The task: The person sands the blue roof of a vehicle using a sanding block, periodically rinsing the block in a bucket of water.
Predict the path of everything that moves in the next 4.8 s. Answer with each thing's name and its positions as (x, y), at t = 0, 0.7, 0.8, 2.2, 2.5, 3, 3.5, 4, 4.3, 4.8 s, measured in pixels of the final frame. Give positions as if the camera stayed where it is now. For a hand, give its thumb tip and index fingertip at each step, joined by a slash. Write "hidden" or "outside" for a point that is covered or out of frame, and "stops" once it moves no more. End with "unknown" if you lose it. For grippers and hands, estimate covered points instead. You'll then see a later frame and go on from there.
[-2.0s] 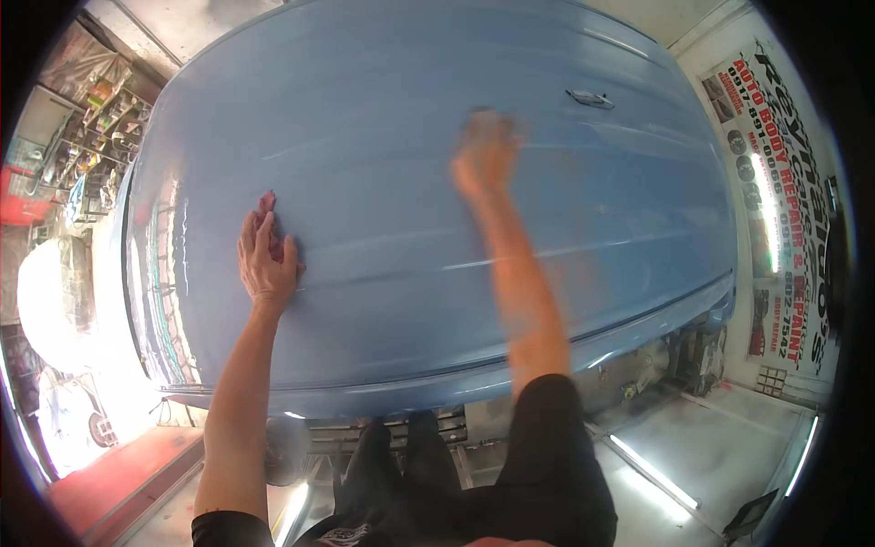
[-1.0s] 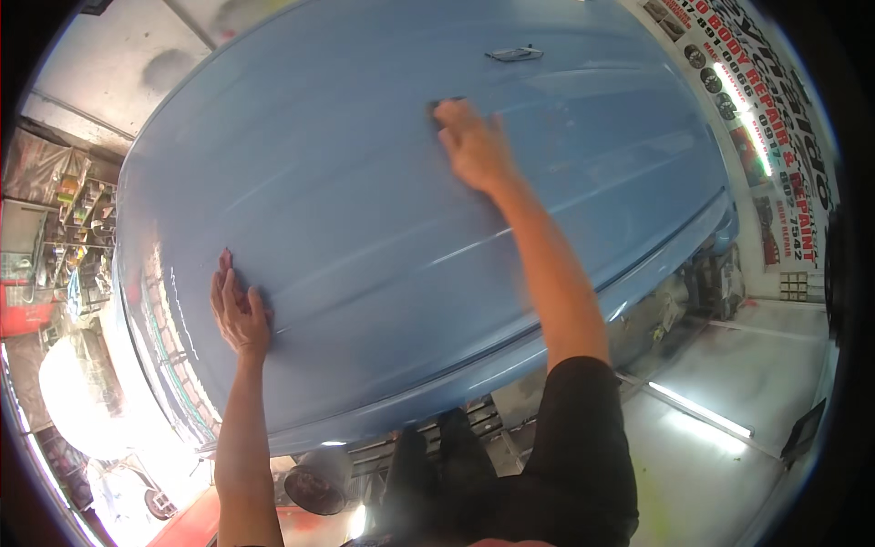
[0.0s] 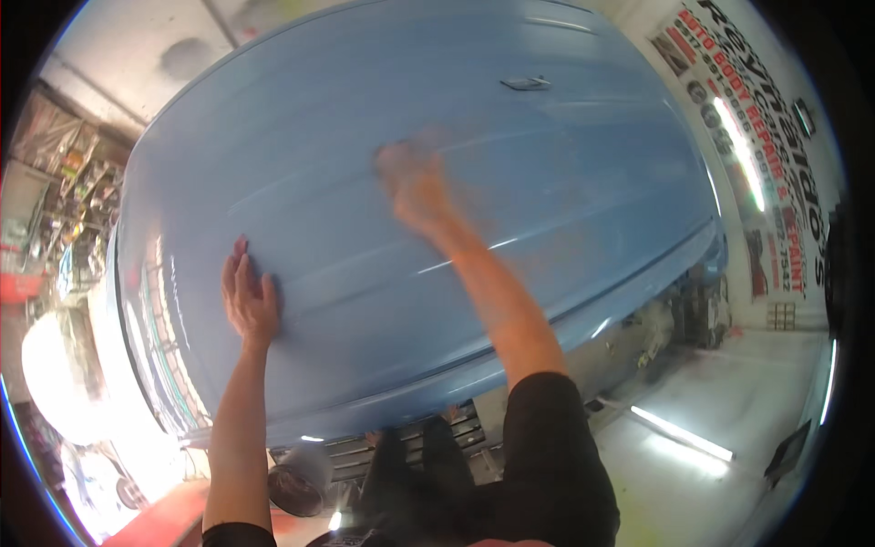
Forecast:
dark sanding block: (395, 160) (400, 155) (464, 142) (500, 129) (507, 123) (320, 177) (276, 205) (351, 175) (548, 129) (502, 141)
small pink cloth: (245, 261) (265, 254) (267, 253) (252, 259) (253, 258) (258, 256) (265, 257) (252, 262) (262, 253) (246, 263)
left hand: (268, 279)/(248, 258) (285, 272)/(264, 251) (291, 269)/(270, 246) (272, 278)/(254, 257) (272, 279)/(255, 257) (281, 279)/(261, 257) (286, 276)/(264, 254) (274, 279)/(254, 260) (281, 273)/(263, 251) (266, 282)/(250, 262)
right hand: (456, 146)/(459, 128) (394, 165)/(395, 150) (436, 150)/(441, 133) (491, 134)/(497, 123) (497, 125)/(505, 116) (315, 196)/(314, 173) (276, 221)/(271, 201) (342, 189)/(344, 177) (535, 133)/(541, 126) (499, 152)/(503, 135)

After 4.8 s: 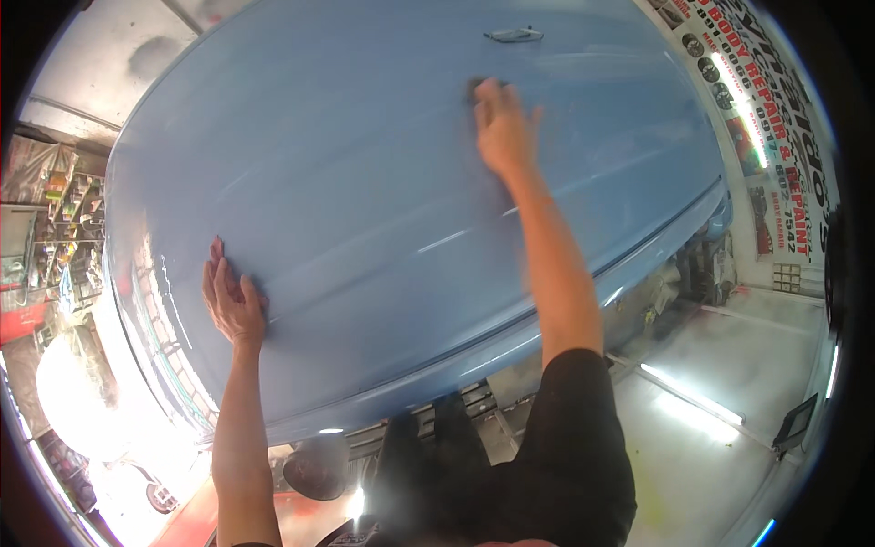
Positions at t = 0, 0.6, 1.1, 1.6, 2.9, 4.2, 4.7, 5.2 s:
dark sanding block: (484, 94) (452, 88) (428, 91) (425, 92) (228, 198) (225, 190) (224, 198) (226, 204)
small pink cloth: (221, 264) (229, 256) (238, 249) (241, 247) (188, 337) hidden (189, 337) (188, 340)
left hand: (245, 281)/(225, 262) (254, 273)/(232, 254) (263, 265)/(239, 247) (258, 258)/(238, 240) (206, 342)/(187, 333) unknown
right hand: (481, 107)/(484, 88) (437, 94)/(441, 79) (415, 95)/(423, 79) (404, 106)/(411, 85) (231, 217)/(229, 187) (225, 206)/(221, 186) (224, 217)/(216, 200) (232, 224)/(221, 200)

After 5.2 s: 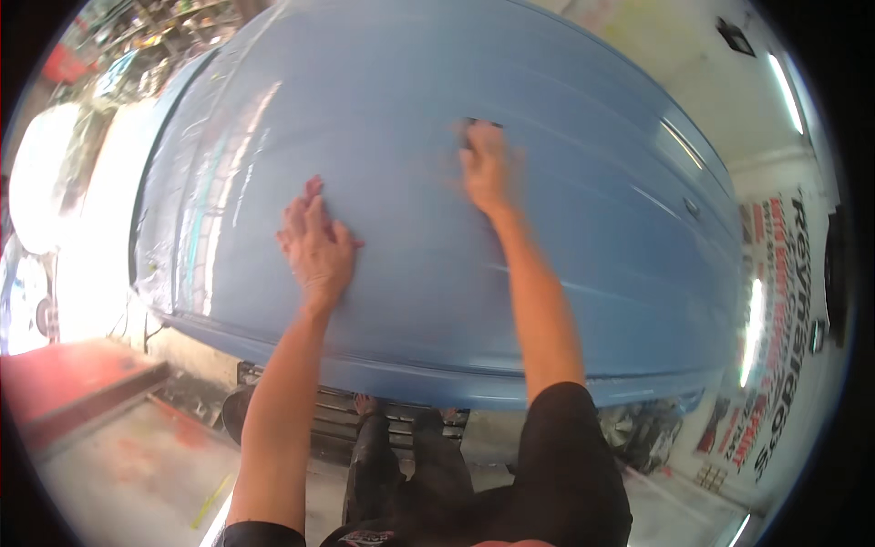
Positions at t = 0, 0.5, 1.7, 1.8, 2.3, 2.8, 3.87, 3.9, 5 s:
dark sanding block: (480, 135) (561, 171) (656, 226) (687, 247) (665, 217) (678, 230) (606, 193) (616, 200) (679, 235)
small pink cloth: (316, 204) (411, 196) (535, 192) (542, 194) (545, 195) (540, 191) (546, 199) (535, 194) (537, 191)
left hand: (339, 224)/(320, 197) (441, 211)/(419, 184) (533, 232)/(538, 195) (538, 233)/(545, 198) (541, 237)/(546, 200) (536, 233)/(541, 197) stops
right hand: (468, 154)/(476, 128) (552, 183)/(568, 166) (646, 233)/(658, 226) (679, 246)/(687, 245) (657, 220)/(670, 211) (673, 232)/(678, 224) (615, 203)/(613, 191) (615, 204)/(612, 193) (674, 241)/(681, 233)

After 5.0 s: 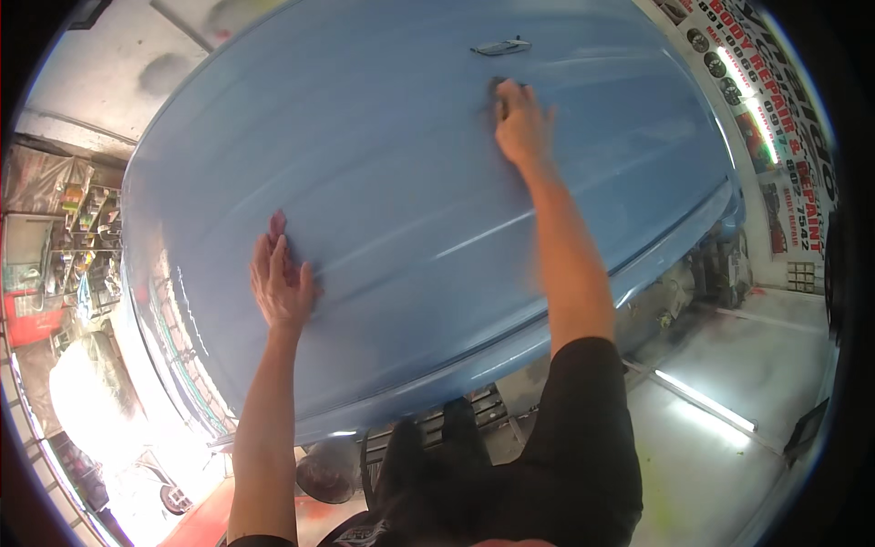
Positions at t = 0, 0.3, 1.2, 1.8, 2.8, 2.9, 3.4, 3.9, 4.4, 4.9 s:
dark sanding block: (503, 94) (502, 92) (533, 82) (310, 187) (228, 241) (288, 181) (259, 190) (262, 201) (379, 142) (520, 98)
small pink cloth: (280, 237) (281, 238) (296, 229) (290, 235) (223, 313) (221, 322) (226, 311) (219, 322) (214, 321) (222, 316)
left hand: (306, 267)/(284, 239) (310, 267)/(286, 237) (321, 261)/(299, 232) (312, 259)/(291, 234) (243, 320)/(222, 310) (242, 322)/(220, 313) (248, 318)/(223, 307) (241, 328)/(218, 317) (234, 330)/(213, 317) (235, 324)/(220, 312)
right hand: (499, 107)/(508, 88) (486, 103)/(489, 87) (508, 91)/(520, 79) (311, 199)/(307, 187) (227, 260)/(224, 236) (278, 197)/(279, 176) (261, 204)/(255, 183) (267, 222)/(258, 198) (368, 149)/(372, 138) (499, 105)/(509, 89)

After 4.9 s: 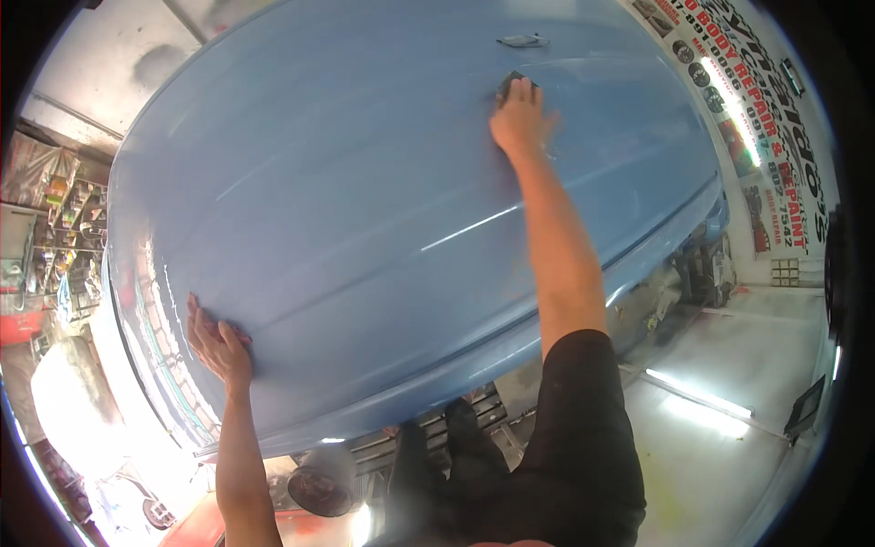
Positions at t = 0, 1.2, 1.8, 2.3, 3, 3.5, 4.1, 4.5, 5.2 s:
dark sanding block: (513, 88) (360, 144) (319, 151) (230, 218) (523, 94) (526, 144) (512, 147) (532, 140) (543, 132)
small pink cloth: (204, 316) (192, 330) (192, 331) (194, 324) (193, 322) (203, 205) (465, 90) (255, 192) (197, 341)
left hand: (218, 325)/(200, 312) (209, 336)/(191, 322) (212, 339)/(192, 325) (214, 335)/(193, 322) (212, 331)/(191, 316) (216, 200)/(194, 186) (493, 99)/(491, 73) (259, 190)/(251, 168) (225, 334)/(187, 327)
right hand: (493, 93)/(502, 80) (388, 138)/(384, 124) (318, 170)/(312, 154) (233, 232)/(223, 214) (518, 100)/(526, 91) (517, 163)/(522, 138) (510, 163)/(513, 139) (531, 156)/(532, 135) (539, 137)/(542, 123)

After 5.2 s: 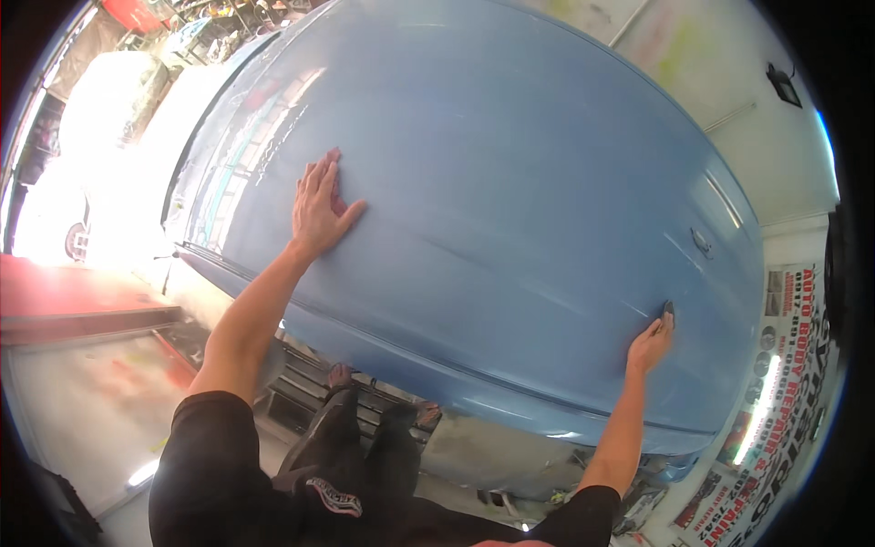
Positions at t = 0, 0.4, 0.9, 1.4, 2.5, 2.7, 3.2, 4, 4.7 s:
dark sanding block: (666, 315) (533, 147) (471, 118) (404, 106) (650, 237) (626, 231) (625, 224) (683, 276) (658, 244)
small pink cloth: (332, 178) (347, 158) (352, 157) hidden (324, 151) (354, 169) (448, 171) (458, 175) (450, 176)
left hand: (360, 199)/(338, 160) (369, 180)/(345, 145) (378, 185)/(351, 146) unknown
right hand: (663, 316)/(670, 309) (505, 157)/(521, 137) (447, 119)/(456, 106) (394, 119)/(400, 109) (635, 230)/(641, 223) (614, 228)/(626, 218) (609, 230)/(624, 222) (674, 270)/(682, 265) (655, 248)/(664, 244)

